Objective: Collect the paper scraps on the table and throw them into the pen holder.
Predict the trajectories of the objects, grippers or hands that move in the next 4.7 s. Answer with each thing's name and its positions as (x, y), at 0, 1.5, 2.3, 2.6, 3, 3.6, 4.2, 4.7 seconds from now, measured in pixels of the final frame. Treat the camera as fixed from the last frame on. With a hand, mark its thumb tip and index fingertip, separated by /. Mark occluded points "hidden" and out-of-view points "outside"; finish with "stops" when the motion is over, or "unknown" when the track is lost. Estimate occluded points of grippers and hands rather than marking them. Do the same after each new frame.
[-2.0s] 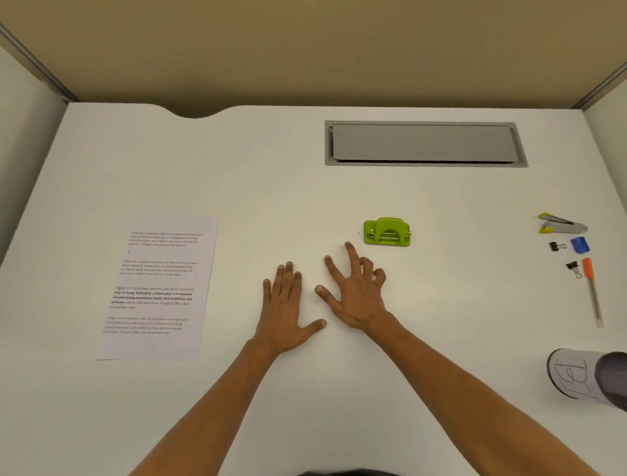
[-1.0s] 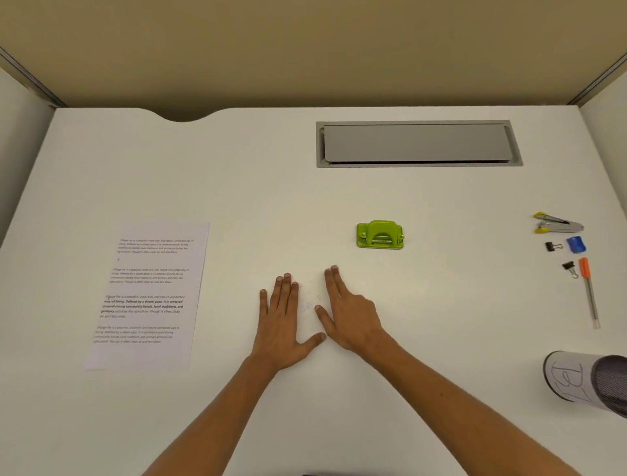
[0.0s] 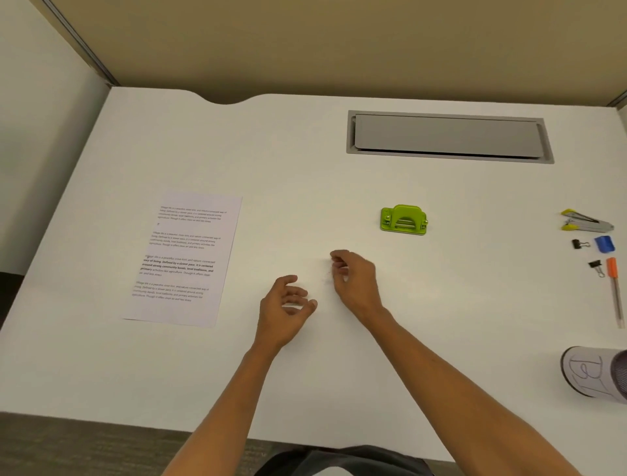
small white paper scraps: hidden hidden (340, 287) (315, 300) (312, 307) (296, 307) (265, 320) (265, 323)
left hand: (314, 302)/(298, 281) (269, 290)/(295, 301) (272, 266)/(316, 277) (285, 253)/(350, 272) (287, 253)/(356, 272) (264, 261)/(331, 268) (227, 282)/(293, 277) (227, 283)/(295, 280)
right hand: (340, 267)/(333, 255) (351, 309)/(340, 304) (340, 288)/(337, 281) (320, 292)/(307, 288) (325, 305)/(307, 305) (337, 261)/(330, 252) (341, 296)/(339, 296) (336, 299)/(340, 285)

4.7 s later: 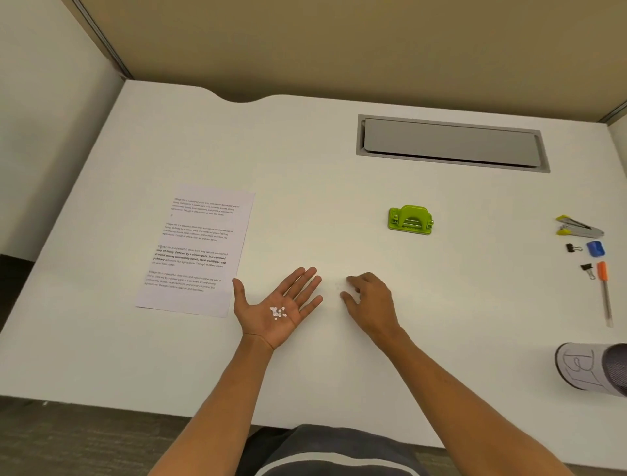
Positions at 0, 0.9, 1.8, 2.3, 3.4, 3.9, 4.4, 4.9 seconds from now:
small white paper scraps: (278, 313) (291, 311) (302, 305) (268, 308) (272, 315) (284, 321) (297, 303) (308, 293)
left hand: (245, 273)/(308, 273) (265, 266)/(324, 273) (274, 257)/(338, 263) (233, 266)/(297, 262) (246, 268)/(306, 272) (266, 274)/(320, 282) (271, 258)/(327, 263) (284, 244)/(344, 252)
right hand: (345, 293)/(349, 280) (351, 277)/(347, 281) (353, 275)/(350, 270) (343, 289)/(342, 286) (340, 284)/(336, 283) (354, 295)/(349, 292) (321, 278)/(318, 284) (340, 278)/(334, 273)

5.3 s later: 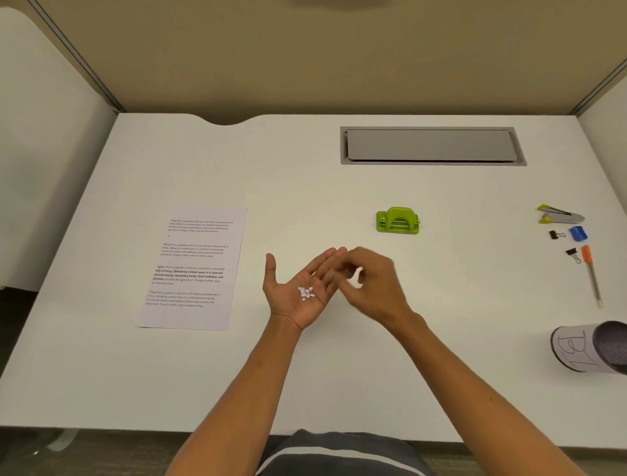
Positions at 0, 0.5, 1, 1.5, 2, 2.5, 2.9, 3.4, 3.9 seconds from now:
small white paper scraps: (306, 292) (272, 293) (266, 297) (264, 306) (274, 305) (313, 304) (354, 306) (507, 328) outside
left hand: (279, 249)/(337, 255) (243, 254)/(298, 254) (231, 259)/(295, 253) (228, 267)/(295, 262) (240, 262)/(305, 262) (287, 250)/(362, 268) (335, 253)/(399, 268) (501, 271)/(556, 288) outside
right hand: (338, 275)/(334, 270) (353, 290)/(353, 288) (357, 309)/(350, 304) (359, 303)/(352, 298) (317, 264)/(313, 280) (317, 294)/(319, 293) (458, 248)/(427, 251) outside/(606, 306) outside

